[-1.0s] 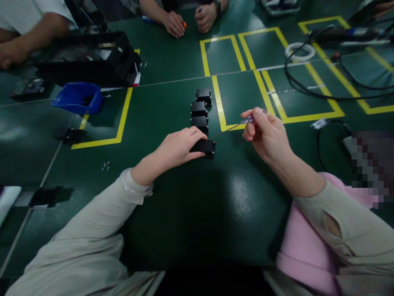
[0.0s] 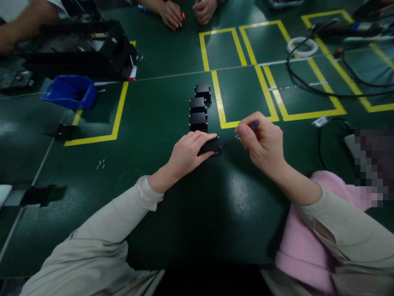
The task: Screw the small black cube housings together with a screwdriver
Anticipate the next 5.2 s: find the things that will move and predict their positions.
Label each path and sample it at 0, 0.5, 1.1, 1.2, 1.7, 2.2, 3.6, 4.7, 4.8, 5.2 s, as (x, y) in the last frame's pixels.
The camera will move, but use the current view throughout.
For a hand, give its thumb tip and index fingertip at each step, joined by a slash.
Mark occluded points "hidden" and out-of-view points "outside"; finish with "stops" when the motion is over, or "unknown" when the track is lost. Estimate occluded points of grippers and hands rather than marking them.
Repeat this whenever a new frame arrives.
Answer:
right hand: (238, 125)/(238, 134) (237, 124)/(239, 135) (236, 129)/(239, 138) (235, 131)/(238, 141) (235, 126)/(234, 131) (224, 125)/(227, 126) (232, 123)/(230, 126) (234, 124)/(230, 128) (231, 125)/(232, 131) (233, 125)/(230, 127)

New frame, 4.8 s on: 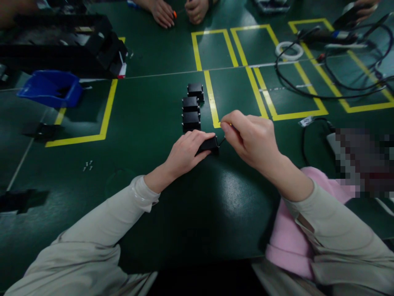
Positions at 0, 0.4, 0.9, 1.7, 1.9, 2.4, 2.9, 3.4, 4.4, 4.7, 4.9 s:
left hand: (210, 150)/(213, 136) (209, 150)/(213, 136) (212, 156)/(213, 136) (210, 155)/(213, 136) (210, 155)/(213, 136) (209, 155)/(213, 135) (205, 157)/(214, 138) (205, 156)/(214, 137) (206, 155)/(215, 137) (205, 154)/(213, 136) (202, 153)/(211, 134)
right hand: (223, 124)/(224, 130) (225, 123)/(222, 126) (227, 122)/(222, 123) (223, 124)/(221, 123) (228, 122)/(221, 122) (224, 124)/(223, 126) (222, 125)/(222, 125) (224, 124)/(223, 125) (226, 125)/(219, 124) (223, 126)/(220, 124) (226, 123)/(220, 120)

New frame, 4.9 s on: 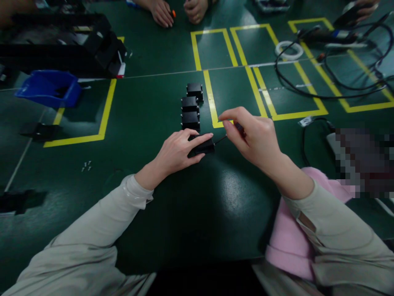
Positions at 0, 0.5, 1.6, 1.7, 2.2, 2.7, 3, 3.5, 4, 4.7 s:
right hand: (225, 123)/(219, 120) (225, 123)/(222, 122) (224, 122)/(223, 122) (224, 121)/(222, 122) (227, 121)/(228, 124) (231, 125)/(231, 128) (232, 126)/(229, 125) stops

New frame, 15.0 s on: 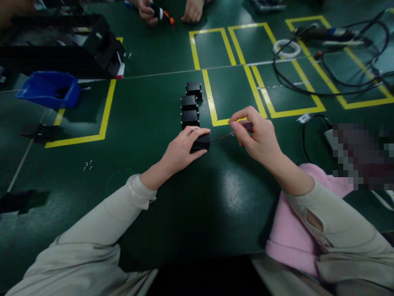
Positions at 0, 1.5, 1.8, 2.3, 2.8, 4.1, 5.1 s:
right hand: (231, 124)/(232, 126) (233, 124)/(231, 123) (234, 125)/(231, 119) (231, 124)/(232, 124) (232, 123)/(232, 123) (237, 122)/(232, 119) (235, 123)/(232, 118)

